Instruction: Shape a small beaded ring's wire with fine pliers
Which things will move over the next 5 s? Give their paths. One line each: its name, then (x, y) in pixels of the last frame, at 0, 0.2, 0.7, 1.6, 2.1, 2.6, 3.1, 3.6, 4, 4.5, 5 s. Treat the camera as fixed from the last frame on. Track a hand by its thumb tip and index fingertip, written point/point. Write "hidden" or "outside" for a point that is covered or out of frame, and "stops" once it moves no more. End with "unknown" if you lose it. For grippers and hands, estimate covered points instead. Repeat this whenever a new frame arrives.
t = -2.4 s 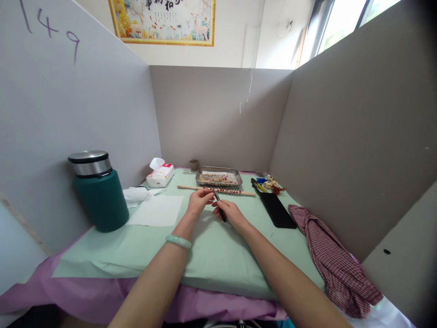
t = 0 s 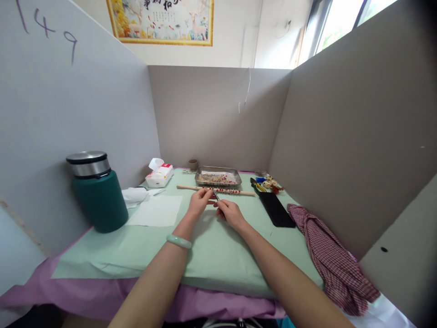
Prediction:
right hand: (218, 202)/(215, 209) (218, 203)/(214, 209) (220, 202)/(216, 207) (219, 191)/(215, 199) (212, 204)/(209, 208) (213, 203)/(210, 207) (215, 201)/(210, 206) (218, 199)/(212, 203) (217, 200)/(212, 203) (215, 202)/(210, 206) (216, 203)/(212, 207)

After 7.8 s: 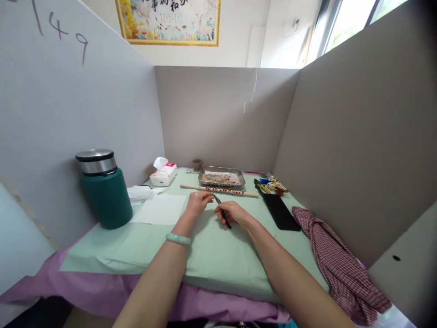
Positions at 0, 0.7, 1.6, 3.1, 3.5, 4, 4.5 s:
left hand: (212, 197)/(215, 197) (214, 194)/(213, 195) (220, 196)/(220, 202) (221, 197)/(223, 203) (219, 195)/(222, 202) (216, 194)/(217, 197) (218, 195)/(218, 196)
right hand: (220, 208)/(216, 212) (223, 205)/(224, 207) (221, 198)/(221, 201) (222, 200)/(221, 201) (222, 197)/(222, 199) (222, 197)/(222, 195) (222, 200)/(221, 200)

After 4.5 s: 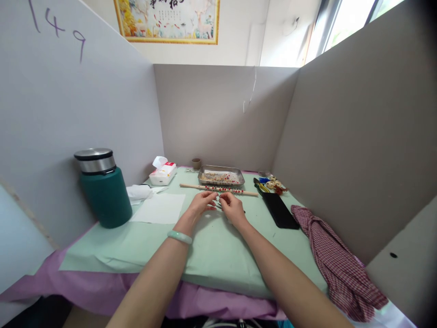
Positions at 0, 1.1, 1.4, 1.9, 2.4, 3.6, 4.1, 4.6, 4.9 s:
small beaded wire ring: (218, 195) (217, 195) (217, 197) (216, 195) (218, 196) (217, 200) (214, 201) stops
left hand: (218, 194)/(218, 195) (217, 197)/(216, 193) (216, 196)/(215, 192) (216, 194)/(216, 192) (213, 189)/(214, 190) (200, 180)/(220, 183) (200, 180)/(221, 183) stops
right hand: (221, 199)/(220, 199) (220, 198)/(218, 197) (217, 202)/(216, 198) (219, 200)/(216, 192) (219, 198)/(219, 195) (217, 200)/(218, 201) (214, 204)/(215, 201) (213, 208)/(219, 211) (213, 207)/(218, 209)

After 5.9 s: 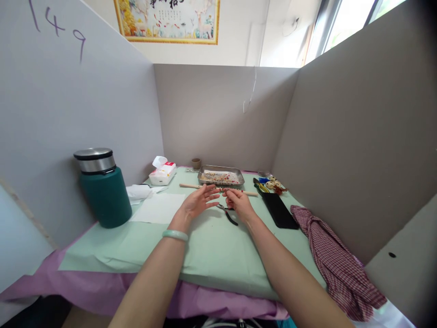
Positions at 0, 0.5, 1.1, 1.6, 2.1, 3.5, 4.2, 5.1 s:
small beaded wire ring: (225, 192) (220, 196) (219, 197) (219, 199) (219, 199) (218, 197) (212, 196) (215, 199)
left hand: (207, 185)/(216, 187) (219, 198)/(219, 196) (219, 198)/(221, 200) (218, 198)/(220, 202) (220, 199)/(220, 204) (218, 195)/(218, 198) (216, 191)/(213, 198) (218, 196)/(215, 200)
right hand: (227, 192)/(224, 191) (223, 194)/(220, 201) (220, 197)/(221, 198) (220, 199)/(221, 200) (221, 201)/(221, 200) (220, 196)/(221, 200) (221, 195)/(222, 201) (252, 190)/(251, 191)

